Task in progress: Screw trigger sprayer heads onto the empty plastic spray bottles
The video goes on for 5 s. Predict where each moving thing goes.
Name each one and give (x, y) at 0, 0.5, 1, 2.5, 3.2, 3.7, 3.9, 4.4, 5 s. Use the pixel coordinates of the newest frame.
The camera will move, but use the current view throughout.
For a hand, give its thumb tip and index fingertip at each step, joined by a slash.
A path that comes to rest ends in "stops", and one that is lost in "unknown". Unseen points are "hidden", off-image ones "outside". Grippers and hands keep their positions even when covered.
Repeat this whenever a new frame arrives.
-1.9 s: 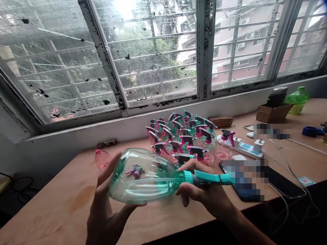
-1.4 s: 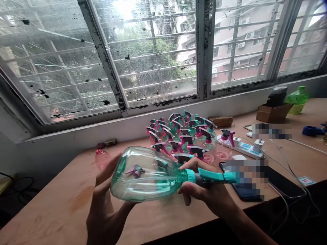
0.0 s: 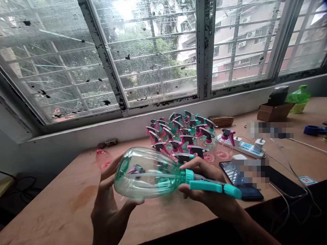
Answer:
green spray bottle with teal trigger head: (152, 174) (151, 175) (149, 177) (150, 185) (153, 180) (156, 175) stops
left hand: (140, 189)/(126, 172) (140, 190)/(126, 169) (140, 193)/(120, 171) (139, 198)/(117, 181) (139, 201)/(124, 183) (136, 189)/(126, 178) (147, 194)/(131, 174) (142, 199)/(129, 176) (139, 189)/(129, 177)
right hand: (178, 190)/(183, 174) (180, 190)/(183, 178) (177, 191)/(183, 178) (179, 196)/(184, 179) (179, 194)/(185, 176) (182, 190)/(188, 175) (181, 190)/(187, 175) (178, 197)/(185, 179) (178, 189)/(187, 179)

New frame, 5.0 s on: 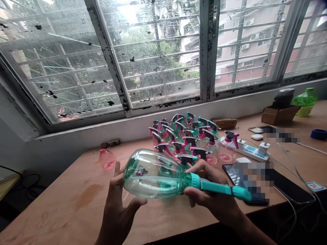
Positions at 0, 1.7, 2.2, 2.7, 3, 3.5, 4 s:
green spray bottle with teal trigger head: (159, 176) (157, 193) (147, 211) (171, 214) (263, 184) (226, 164) (220, 164)
left hand: (143, 189)/(133, 176) (141, 219)/(126, 178) (102, 221)/(123, 192) outside/(133, 221) (117, 209)/(128, 198) (126, 196)/(134, 195) (142, 196)/(148, 193)
right hand: (182, 190)/(190, 180) (198, 201)/(190, 188) (182, 213)/(180, 198) (217, 220)/(200, 188) (252, 156)/(257, 152) (222, 147)/(230, 152) (216, 149)/(225, 153)

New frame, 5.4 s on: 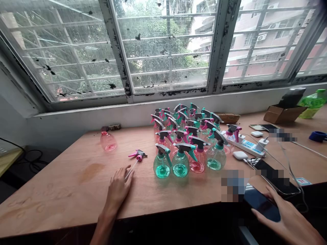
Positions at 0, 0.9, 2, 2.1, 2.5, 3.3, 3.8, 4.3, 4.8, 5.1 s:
clear pink plastic bottle: (108, 142) (108, 142) hidden hidden (116, 160) (164, 159) (159, 152) (159, 154) (164, 155) (169, 153)
pink and gray trigger sprayer head: (139, 155) (139, 155) (138, 210) (165, 217) (234, 181) (206, 172) (200, 163) (202, 164) (213, 175) (223, 168)
smartphone with timer display: (254, 200) (176, 195) (180, 195) stops
left hand: (133, 172)/(132, 167) (124, 174)/(113, 162) unknown
right hand: (256, 205)/(259, 188) (190, 209)/(176, 187) (138, 224)/(138, 209) (167, 226)/(162, 213) (226, 178)/(220, 170) (195, 174)/(199, 166) (186, 170)/(185, 158) (183, 168)/(186, 159) (189, 180)/(196, 164) (194, 177)/(202, 161)

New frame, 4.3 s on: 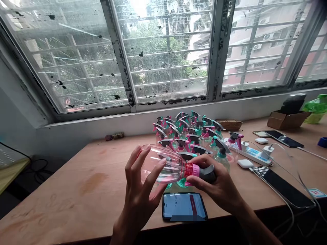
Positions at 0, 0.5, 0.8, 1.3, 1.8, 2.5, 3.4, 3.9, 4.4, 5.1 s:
clear pink plastic bottle: (161, 165) (164, 167) (167, 166) (169, 167) (165, 172) (162, 166) (164, 168) (166, 165) (164, 163) (164, 166)
pink and gray trigger sprayer head: (204, 174) (215, 185) (225, 178) (222, 176) (220, 175) (212, 178) (217, 174) (214, 173) stops
left hand: (163, 175)/(166, 161) (155, 186)/(136, 149) (154, 186)/(129, 166) (153, 184)/(137, 161) (152, 183)/(136, 162) (155, 188)/(136, 159) (154, 186)/(139, 161) (156, 184)/(145, 159) (146, 178)/(143, 164) (150, 184)/(139, 161)
right hand: (185, 178)/(189, 168) (192, 190)/(197, 173) (197, 187)/(203, 170) (197, 183)/(201, 168) (197, 185)/(198, 170) (189, 183)/(194, 170) (198, 179)/(197, 168) (194, 179)/(196, 169) (193, 176)/(195, 166) (191, 179)/(194, 168)

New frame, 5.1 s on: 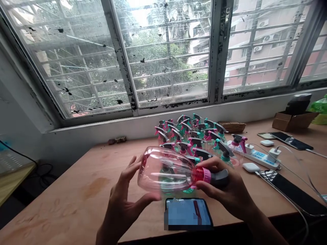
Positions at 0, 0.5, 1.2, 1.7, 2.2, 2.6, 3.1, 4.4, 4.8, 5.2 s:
clear pink plastic bottle: (167, 170) (165, 171) (166, 171) (165, 172) (166, 173) (168, 171) (170, 169) (176, 165) (171, 168) (165, 168)
pink and gray trigger sprayer head: (216, 178) (215, 181) (216, 176) (217, 177) (217, 177) (220, 176) (219, 174) (220, 169) (217, 173) (207, 180)
left hand: (153, 189)/(141, 166) (155, 193)/(142, 167) (152, 181)/(143, 165) (156, 187)/(141, 166) (158, 193)/(140, 170) (159, 194)/(143, 170) (158, 187)/(144, 166) (158, 179)/(153, 165) (163, 195)/(146, 162) (150, 176)/(146, 155)
right hand: (195, 184)/(197, 172) (193, 186)/(196, 174) (197, 180)/(197, 173) (196, 183)/(197, 173) (197, 183)/(198, 172) (200, 181)/(200, 171) (200, 179)/(200, 170) (201, 174)/(202, 165) (196, 180)/(199, 166) (195, 181)/(191, 168)

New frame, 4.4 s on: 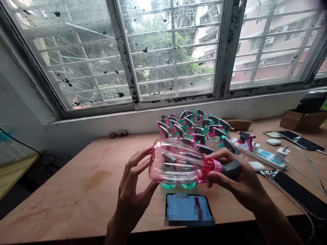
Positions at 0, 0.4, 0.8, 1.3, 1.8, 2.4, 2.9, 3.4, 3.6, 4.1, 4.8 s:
clear pink plastic bottle: (178, 163) (173, 165) (166, 165) (167, 173) (164, 173) (166, 171) (167, 173) (169, 174) (169, 173) (169, 176) (168, 174)
pink and gray trigger sprayer head: (227, 168) (223, 172) (212, 179) (225, 179) (217, 173) (218, 173) (216, 174) (219, 174) (221, 173) (219, 173) (217, 172)
left hand: (159, 176)/(154, 162) (164, 194)/(146, 158) (150, 173)/(146, 150) (158, 198)/(148, 151) (165, 199)/(139, 149) (165, 190)/(139, 150) (172, 205)/(139, 148) (170, 206)/(141, 152) (166, 194)/(134, 159) (172, 207)/(141, 151) (166, 193)/(140, 153)
right hand: (206, 173)/(206, 163) (200, 179)/(203, 164) (198, 180)/(195, 166) (201, 190)/(203, 170) (196, 186)/(197, 172) (197, 183)/(198, 171) (194, 183)/(196, 171) (199, 184)/(200, 171) (199, 184)/(200, 171) (197, 186)/(199, 172) (196, 182)/(198, 172)

